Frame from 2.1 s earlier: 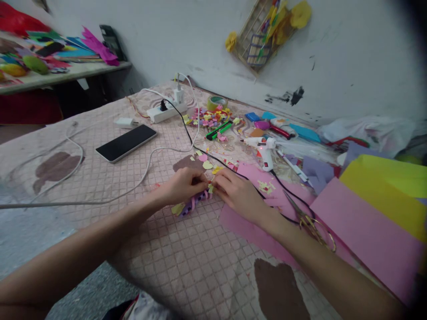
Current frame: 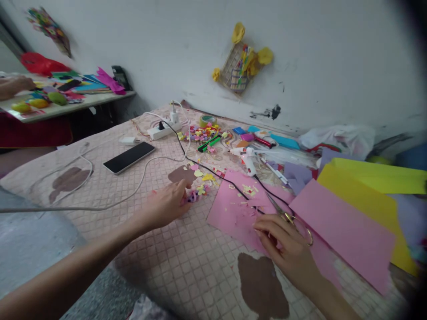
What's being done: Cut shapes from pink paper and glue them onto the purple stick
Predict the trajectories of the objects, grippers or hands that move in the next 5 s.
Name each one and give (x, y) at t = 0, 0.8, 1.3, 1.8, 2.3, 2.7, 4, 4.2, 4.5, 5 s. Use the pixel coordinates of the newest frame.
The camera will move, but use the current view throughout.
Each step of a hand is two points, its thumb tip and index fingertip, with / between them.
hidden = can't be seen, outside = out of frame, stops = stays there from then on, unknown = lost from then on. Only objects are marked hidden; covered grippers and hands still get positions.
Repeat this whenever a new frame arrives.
purple stick decorated with paper flowers: (191, 196) (190, 178) (191, 170) (198, 162) (195, 183) (192, 188) stops
left hand: (189, 203)/(190, 194) (188, 183)/(187, 174) (191, 175)/(189, 165) (197, 168)/(198, 156) (197, 188)/(196, 176) (179, 190)/(179, 184) (258, 208)/(239, 213) (250, 196)/(239, 212) (254, 207)/(254, 211) (273, 278)/(260, 270)
right hand: (261, 233)/(254, 231) (270, 234)/(263, 233) (272, 232)/(264, 232) (271, 232)/(265, 232) (269, 231)/(264, 233) (271, 231)/(265, 231) (364, 218)/(356, 222) (349, 217)/(341, 210) (331, 219)/(322, 216) (312, 221)/(302, 221)

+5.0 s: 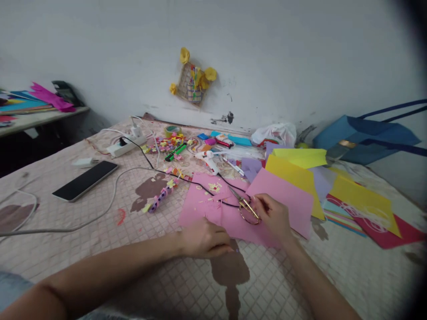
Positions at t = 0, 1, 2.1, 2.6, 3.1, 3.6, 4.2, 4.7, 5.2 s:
small pink paper piece: hidden hidden hidden (214, 195) (223, 196) (220, 208) stops
left hand: (232, 252)/(224, 251) (230, 255)/(223, 251) (228, 242)/(221, 242) (214, 196)/(209, 207) (222, 203)/(221, 194) (216, 212)/(222, 209) (222, 214)/(221, 212) (221, 210)/(216, 211) (222, 212)/(217, 213)
right hand: (256, 200)/(252, 202) (243, 209)/(241, 208) (242, 206)/(240, 207) (219, 198)/(216, 198) (229, 204)/(221, 197) (228, 213)/(219, 201) (230, 209)/(222, 202) (228, 208)/(221, 202) (226, 208)/(222, 206)

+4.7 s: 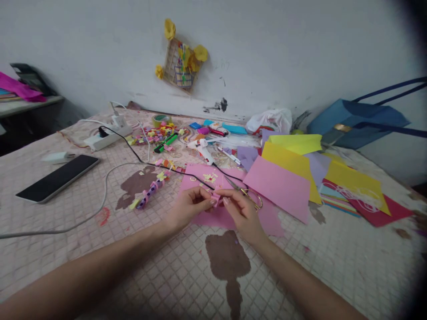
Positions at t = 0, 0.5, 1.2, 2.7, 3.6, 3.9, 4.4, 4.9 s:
left hand: (218, 201)/(212, 203) (219, 203)/(213, 205) (220, 203)/(216, 194) (221, 209)/(218, 199) (221, 206)/(218, 201) (221, 206)/(217, 200) (217, 200)/(213, 207) (222, 208)/(215, 215)
right hand: (225, 199)/(217, 193) (223, 198)/(219, 197) (223, 198)/(219, 196) (221, 200)/(218, 196) (220, 199)/(224, 208) (227, 194)/(223, 205) (240, 187)/(241, 192) (221, 204)/(223, 208)

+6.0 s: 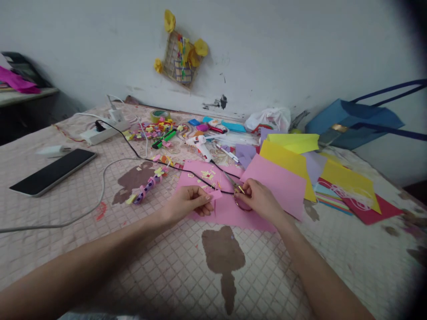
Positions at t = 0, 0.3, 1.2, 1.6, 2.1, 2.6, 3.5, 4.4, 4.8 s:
gold-handled scissors: (239, 188) (239, 186) (229, 193) (221, 199) (219, 202) (219, 202) (219, 203) (228, 194) (227, 192)
small pink paper piece: (216, 195) (214, 191) (215, 198) (209, 184) (206, 182) (206, 182) (206, 182) (211, 192) (215, 202)
left hand: (214, 198)/(208, 205) (213, 193)/(207, 201) (216, 198)/(211, 205) (207, 186)/(203, 192) (205, 184)/(203, 188) (206, 184)/(204, 190) (206, 185)/(204, 190) (212, 193)/(209, 200) (217, 204)/(215, 209)
right hand: (238, 194)/(246, 192) (242, 190)/(246, 192) (219, 200)/(223, 205) (217, 206)/(225, 216) (215, 208)/(225, 220) (216, 207)/(226, 219) (216, 207)/(225, 219) (217, 203)/(221, 206) (218, 201)/(218, 205)

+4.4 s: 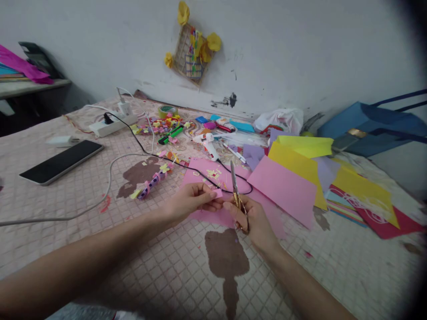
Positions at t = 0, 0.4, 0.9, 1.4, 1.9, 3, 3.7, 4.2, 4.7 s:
gold-handled scissors: (237, 196) (236, 194) (241, 193) (241, 190) (234, 198) (227, 204) stops
small pink paper piece: (218, 193) (221, 203) (224, 202) (223, 202) (218, 207) (207, 180) (207, 181) (213, 185) (211, 186)
left hand: (219, 193)/(215, 200) (223, 205)/(220, 210) (224, 203)/(220, 212) (223, 206)/(226, 197) (222, 213)/(223, 198) (208, 178)/(201, 184) (208, 179)/(201, 185) (213, 185)/(207, 193) (213, 185)/(207, 193)
right hand: (224, 205)/(227, 207) (224, 203)/(224, 206) (228, 201)/(231, 208) (229, 201)/(239, 213) (221, 208)/(226, 212) (234, 200)/(225, 228) (234, 201)/(226, 230) (236, 198)/(228, 228) (231, 205)/(229, 230)

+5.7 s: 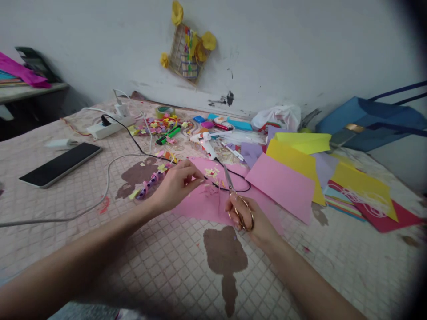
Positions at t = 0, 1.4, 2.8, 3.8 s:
small pink paper piece: (206, 181) (220, 207) stops
left hand: (202, 181)/(203, 184) (222, 208)/(217, 209) (221, 207)/(214, 208) (223, 210)/(218, 216)
right hand: (231, 193)/(227, 210) (225, 204)/(226, 210) stops

